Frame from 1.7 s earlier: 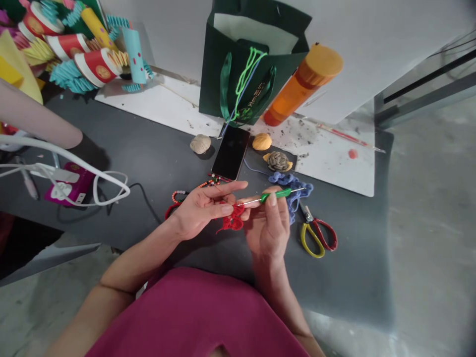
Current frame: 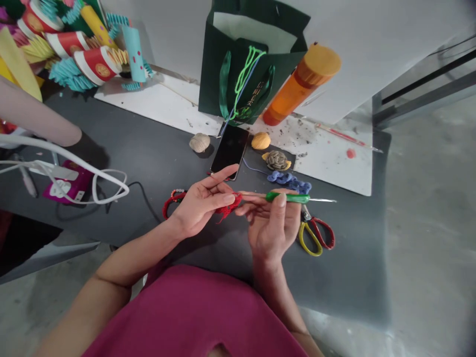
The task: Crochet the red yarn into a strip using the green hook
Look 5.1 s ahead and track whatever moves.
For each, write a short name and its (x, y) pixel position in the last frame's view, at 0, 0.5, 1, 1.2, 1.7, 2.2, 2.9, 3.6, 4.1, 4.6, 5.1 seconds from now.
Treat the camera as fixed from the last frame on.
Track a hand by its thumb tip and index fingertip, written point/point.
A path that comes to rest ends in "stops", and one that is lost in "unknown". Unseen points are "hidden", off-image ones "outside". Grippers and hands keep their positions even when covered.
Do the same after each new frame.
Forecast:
green crochet hook: (287, 198) (272, 205) (285, 207) (292, 207) (274, 204) (266, 210) (277, 193) (260, 193) (271, 196) stops
red crocheted yarn strip: (229, 206) (228, 206) (228, 207) (229, 208) (233, 213) (230, 212) (227, 214) (227, 202) (239, 201) stops
left hand: (238, 197)/(238, 169) (236, 195)/(230, 158) (237, 196)/(234, 165) (238, 196)/(237, 169) (241, 202)/(241, 174) (239, 198)/(237, 167) (242, 203)/(246, 179) (243, 203)/(236, 160) (246, 205)/(237, 162) (243, 204)/(239, 166) (244, 205)/(239, 165)
right hand: (277, 194)/(267, 197) (248, 199)/(249, 199) (264, 202)/(262, 200) (273, 203)/(270, 201) (265, 199)/(260, 199) (250, 202)/(247, 200) (269, 191)/(258, 195) (238, 195)/(244, 191) (251, 191)/(255, 193) (247, 191)/(253, 191) (250, 191)/(257, 193)

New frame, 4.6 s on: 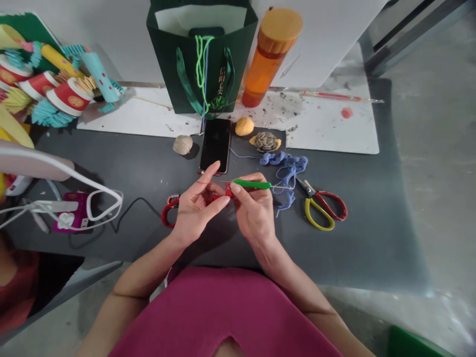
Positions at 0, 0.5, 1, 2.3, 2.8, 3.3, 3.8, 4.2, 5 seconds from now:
green crochet hook: (252, 184) (255, 186) (253, 191) (257, 182) (267, 184) (266, 208) (269, 201) (259, 183) (257, 194)
red crocheted yarn strip: (222, 194) (223, 195) (221, 198) (216, 200) (217, 210) (213, 202) (219, 205) (224, 209) (221, 211)
left hand: (230, 199)/(220, 162) (232, 199)/(220, 160) (229, 197)/(210, 156) (227, 203)/(220, 163) (224, 205)/(226, 171) (222, 196)/(213, 157) (222, 194)/(221, 163) (227, 200)/(227, 168) (226, 197)/(225, 164)
right hand: (230, 185)/(239, 183) (232, 184)/(243, 184) (231, 190)/(233, 190) (241, 186)/(244, 185) (249, 189)/(251, 189) (236, 202)/(233, 200) (243, 199)/(245, 195) (246, 186)/(245, 186) (236, 194)/(238, 194)

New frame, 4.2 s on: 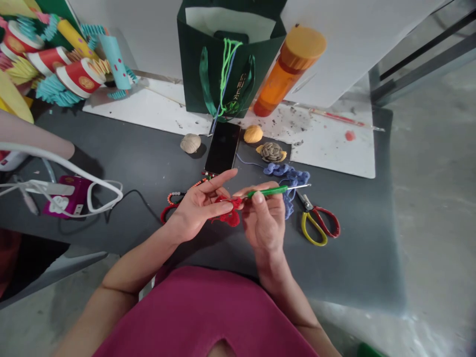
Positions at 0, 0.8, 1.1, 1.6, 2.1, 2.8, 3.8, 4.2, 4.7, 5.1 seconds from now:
green crochet hook: (267, 191) (264, 202) (265, 202) (280, 198) (284, 198) (252, 214) (264, 200) (261, 207) (274, 190) (255, 208)
red crocheted yarn strip: (229, 212) (225, 214) (222, 213) (221, 212) (220, 213) (220, 206) (225, 211) (221, 211) (215, 213) (221, 203)
left hand: (234, 204)/(236, 172) (234, 201)/(234, 168) (231, 202)/(234, 171) (229, 201)/(232, 166) (229, 202)/(234, 172) (232, 199)/(227, 162) (235, 202)/(234, 172) (232, 197)/(230, 166) (232, 202)/(235, 177) (235, 203)/(227, 160)
right hand: (254, 192)/(252, 193) (244, 199)/(245, 199) (245, 198)/(245, 198) (262, 196)/(261, 197) (266, 196)/(265, 195) (234, 204)/(236, 204) (251, 196)/(248, 197) (241, 201)/(240, 199) (263, 191)/(255, 194) (236, 201)/(238, 200)

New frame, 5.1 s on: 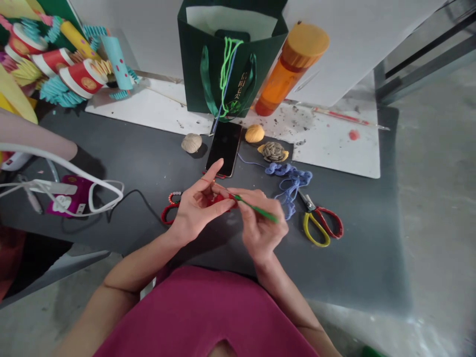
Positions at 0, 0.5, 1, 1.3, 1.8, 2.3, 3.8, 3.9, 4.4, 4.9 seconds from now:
green crochet hook: (256, 208) (267, 207) (265, 196) (276, 191) (250, 220) (272, 192) (269, 204) (254, 216) (270, 203) (280, 195)
red crocheted yarn strip: (222, 202) (231, 211) (228, 212) (226, 213) (225, 212) (227, 210) (228, 210) (227, 211) (225, 211) (221, 212)
left hand: (236, 203)/(228, 160) (238, 207)/(231, 164) (233, 204)/(233, 164) (231, 203)/(235, 169) (233, 198)/(233, 170) (233, 203)/(238, 177) (235, 201)/(232, 172) (234, 200)/(230, 168) (232, 201)/(229, 168) (231, 200)/(234, 176)
right hand: (237, 201)/(238, 200) (246, 202)/(245, 200) (254, 197)/(251, 196) (266, 194)/(260, 194) (234, 210)/(234, 207) (260, 193)/(253, 194) (247, 203)/(246, 199) (237, 208)/(237, 204) (254, 199)/(251, 198) (268, 193)/(260, 197)

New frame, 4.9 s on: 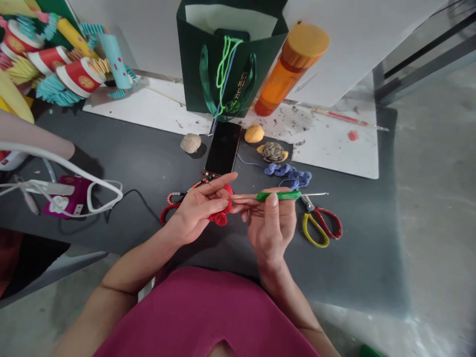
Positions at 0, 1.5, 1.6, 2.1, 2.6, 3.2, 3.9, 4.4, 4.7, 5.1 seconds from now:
green crochet hook: (279, 196) (275, 195) (275, 195) (270, 198) (259, 211) (275, 192) (256, 195) (262, 193) (266, 195) (255, 193)
red crocheted yarn strip: (220, 213) (220, 215) (220, 215) (223, 210) (225, 213) (218, 215) (225, 205) (232, 204) (234, 206) (229, 210)
left hand: (231, 202)/(233, 177) (228, 206)/(237, 179) (229, 206)/(237, 179) (233, 205)/(232, 172) (234, 205)/(234, 172) (232, 208)/(239, 183) (233, 202)/(228, 168) (237, 208)/(224, 162) (239, 211)/(208, 149) (231, 195)/(217, 150)
right hand: (267, 194)/(259, 198) (266, 194)/(258, 198) (266, 194)/(258, 199) (259, 197)/(254, 197) (242, 206)/(243, 203) (266, 188)/(256, 195) (233, 195)/(239, 193) (242, 193)/(248, 193) (243, 195)/(250, 195) (234, 197)/(238, 191)

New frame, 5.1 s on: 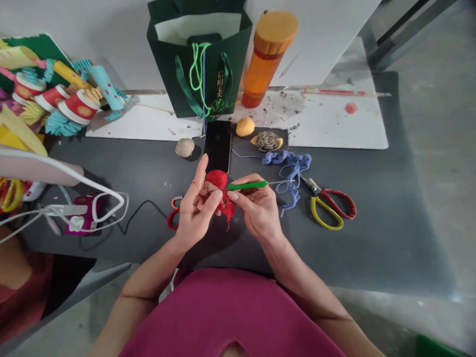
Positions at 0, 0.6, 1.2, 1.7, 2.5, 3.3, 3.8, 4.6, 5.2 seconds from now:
green crochet hook: (248, 185) (253, 193) (270, 191) (267, 193) (275, 182) (284, 197) (272, 191) (287, 190) (270, 193)
red crocheted yarn strip: (225, 205) (223, 208) (228, 208) (233, 204) (236, 207) (233, 207) (234, 204) (231, 206) (235, 208)
left hand: (223, 190)/(206, 150) (216, 188)/(199, 153) (243, 200)/(217, 148) (242, 199)/(223, 158) (239, 200)/(234, 166) (236, 199)/(235, 173) (239, 201)/(236, 173) (238, 197)/(234, 174) (240, 202)/(238, 177)
right hand: (227, 192)/(233, 186) (233, 193)/(230, 190) (242, 195)/(242, 191) (242, 191)/(240, 190) (260, 184)/(256, 186) (255, 195)/(252, 191) (249, 194)/(247, 191) (268, 190)/(262, 190) (253, 193)/(251, 191)

